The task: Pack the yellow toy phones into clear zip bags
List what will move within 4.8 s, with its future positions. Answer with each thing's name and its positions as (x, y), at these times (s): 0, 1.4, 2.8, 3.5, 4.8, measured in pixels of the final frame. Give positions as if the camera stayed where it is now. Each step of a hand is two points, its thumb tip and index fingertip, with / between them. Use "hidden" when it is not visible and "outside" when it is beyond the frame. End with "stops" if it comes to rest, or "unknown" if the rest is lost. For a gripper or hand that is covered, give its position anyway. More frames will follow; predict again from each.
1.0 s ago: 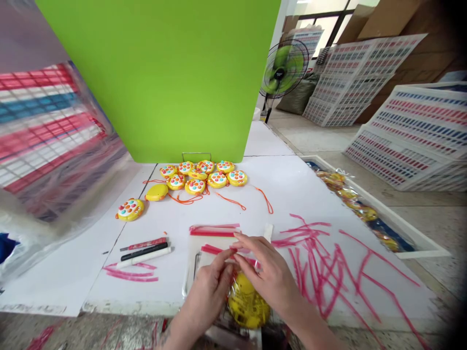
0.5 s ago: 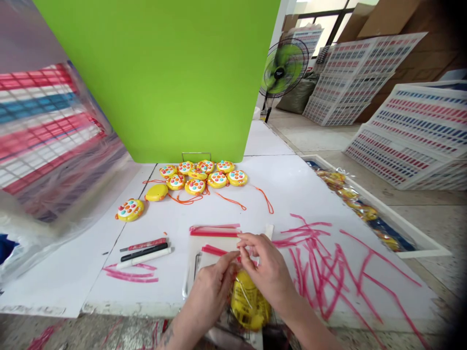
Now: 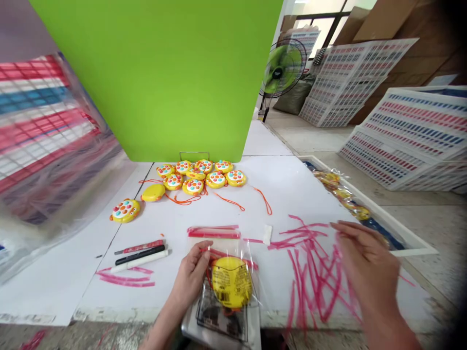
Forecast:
yellow toy phone: (231, 282) (230, 276) (226, 273) (226, 273) hidden
clear bag with printed barcode: (231, 278) (230, 274) (226, 270) (226, 270) hidden
stack of clear bags with red strips: (221, 313) (221, 313) (221, 313) (221, 313) (222, 304)
left hand: (211, 252)/(214, 244) (208, 251)/(213, 245) (204, 247)/(203, 240) (202, 247)/(201, 239) (207, 252)/(206, 245)
right hand: (344, 235)/(336, 225) (254, 254)/(255, 257) (252, 243)/(242, 242) (247, 255)/(254, 266) (233, 260)/(222, 258)

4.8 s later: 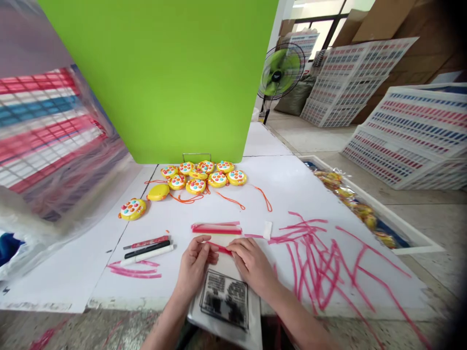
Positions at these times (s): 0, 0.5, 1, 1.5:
stack of clear bags with red strips: (224, 292) (229, 300) (230, 289) (221, 261)
left hand: (209, 244)/(209, 239) (238, 296)/(236, 275) outside/(241, 283) (232, 310)/(231, 263)
right hand: (234, 253)/(224, 251) (238, 254)/(227, 254) (243, 253)/(233, 248) (239, 253)/(231, 246)

